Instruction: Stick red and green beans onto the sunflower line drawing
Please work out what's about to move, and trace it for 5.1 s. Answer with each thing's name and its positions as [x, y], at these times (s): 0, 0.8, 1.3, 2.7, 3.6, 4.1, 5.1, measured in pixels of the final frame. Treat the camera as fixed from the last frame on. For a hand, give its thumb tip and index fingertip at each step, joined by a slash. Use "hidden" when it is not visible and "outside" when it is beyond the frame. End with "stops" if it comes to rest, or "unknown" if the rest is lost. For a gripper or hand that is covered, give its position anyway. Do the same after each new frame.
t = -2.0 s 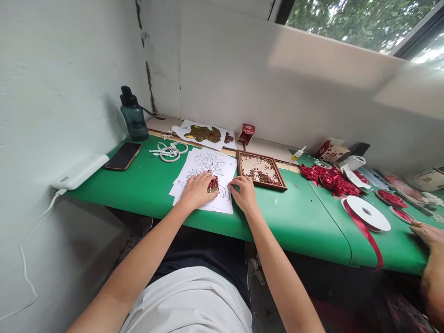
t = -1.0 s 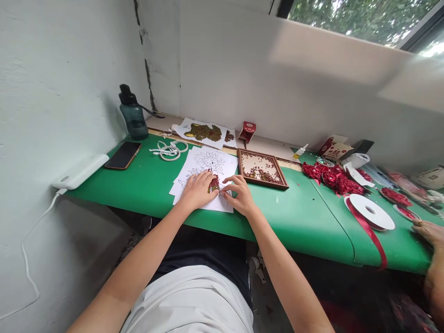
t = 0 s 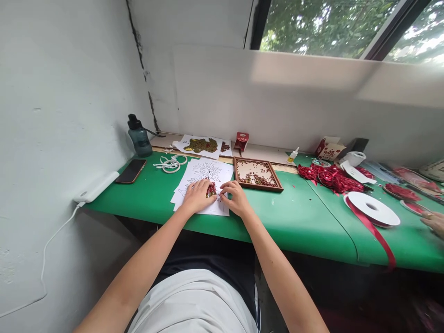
right hand: [222, 195]/[220, 198] [222, 191]/[221, 195] [233, 186]/[229, 176] [258, 176]/[254, 175] [251, 163]/[255, 163] [252, 164]/[257, 163] [227, 190]/[224, 191]

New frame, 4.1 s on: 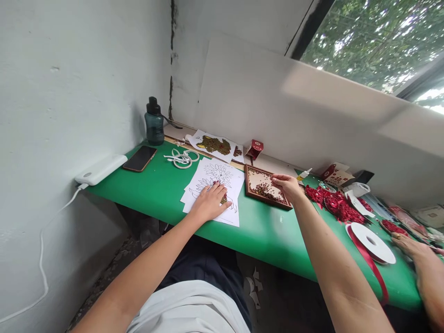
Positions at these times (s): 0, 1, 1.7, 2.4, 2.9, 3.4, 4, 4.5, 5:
right hand: [269, 177]/[272, 177] [240, 199]/[236, 200] [230, 204]/[228, 205] [234, 203]/[231, 204] [235, 204]/[232, 204] [234, 204]/[231, 204] stops

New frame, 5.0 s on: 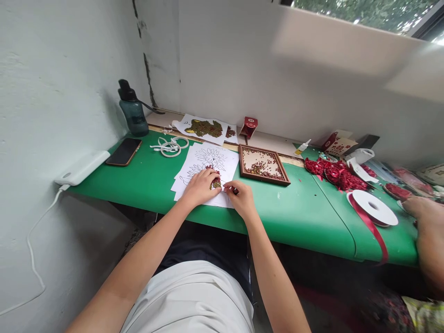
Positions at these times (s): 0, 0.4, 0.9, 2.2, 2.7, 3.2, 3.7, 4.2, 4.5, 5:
white strip of tape backing: hidden hidden hidden hidden hidden hidden hidden hidden [163, 141] [144, 134]
left hand: [220, 187]/[221, 178] [218, 185]/[221, 178] [219, 185]/[220, 179] [221, 186]/[220, 178] [222, 181]/[222, 172] [224, 186]/[224, 174] [213, 170]/[214, 160] [175, 155]/[176, 155] [162, 142]/[166, 145] [151, 140]/[153, 141]
right hand: [228, 189]/[223, 189] [227, 190]/[222, 190] [229, 190]/[223, 189] [237, 184]/[233, 183] [243, 182]/[238, 180] [239, 184]/[234, 181] [230, 184]/[225, 180] [230, 184]/[226, 182] stops

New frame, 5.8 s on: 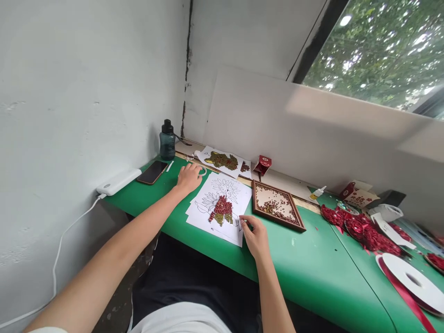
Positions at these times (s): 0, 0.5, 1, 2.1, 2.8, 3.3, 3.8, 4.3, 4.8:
white tape roll: [200, 171] [201, 148] [246, 213] [260, 223] [260, 222] [260, 223] [264, 222] [255, 228] [241, 215]
left hand: [201, 175]/[201, 173] [199, 153]/[202, 155] [242, 222]/[241, 222] [187, 171]/[184, 166] [201, 176]/[198, 165] [198, 167]/[200, 166] [202, 158]/[202, 152] [261, 250]/[263, 214] [241, 217]/[239, 205]
right hand: [243, 219]/[239, 218] [243, 218]/[240, 217] [255, 217]/[257, 203] [267, 219]/[270, 214] [265, 218]/[268, 213] [266, 218]/[269, 214] [275, 217]/[274, 211] [258, 217]/[253, 217] [259, 221]/[243, 210]

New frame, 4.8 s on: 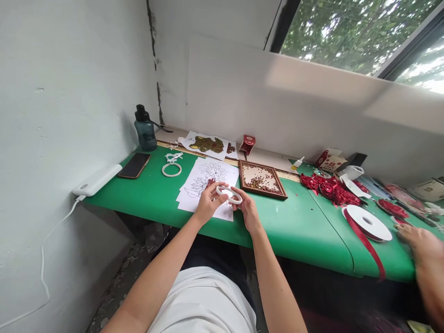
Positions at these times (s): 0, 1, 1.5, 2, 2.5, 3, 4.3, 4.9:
white tape roll: [230, 194] [227, 205] [229, 205] [221, 206] [219, 204] [221, 205] stops
left hand: [229, 196]/[227, 185] [232, 202]/[235, 191] [228, 198]/[230, 195] [223, 194]/[226, 193] [220, 193]/[224, 192] [221, 193]/[225, 193] stops
right hand: [245, 196]/[231, 189] [233, 201]/[231, 194] [238, 198]/[235, 194] [232, 204]/[231, 202] [226, 210]/[228, 210] [231, 205]/[231, 202] [232, 202]/[233, 205] [232, 203]/[237, 202]

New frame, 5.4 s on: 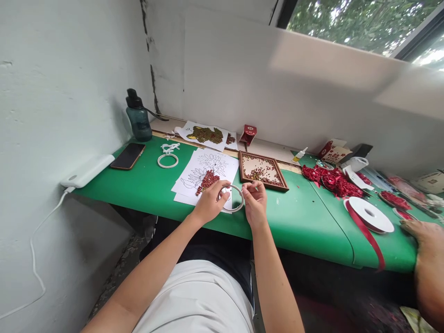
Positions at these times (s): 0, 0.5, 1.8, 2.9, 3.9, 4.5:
white tape roll: [232, 198] [231, 197] [232, 229] [206, 212] [201, 210] [158, 177]
left hand: [228, 193]/[232, 184] [241, 212]/[237, 203] [239, 218]/[236, 225] [212, 227]/[215, 227] [208, 206]/[202, 217] [165, 182]/[164, 177]
right hand: [242, 189]/[252, 188] [243, 189]/[253, 189] [239, 191]/[250, 190] [231, 236]/[228, 220] [228, 227]/[221, 236] [243, 217]/[243, 202]

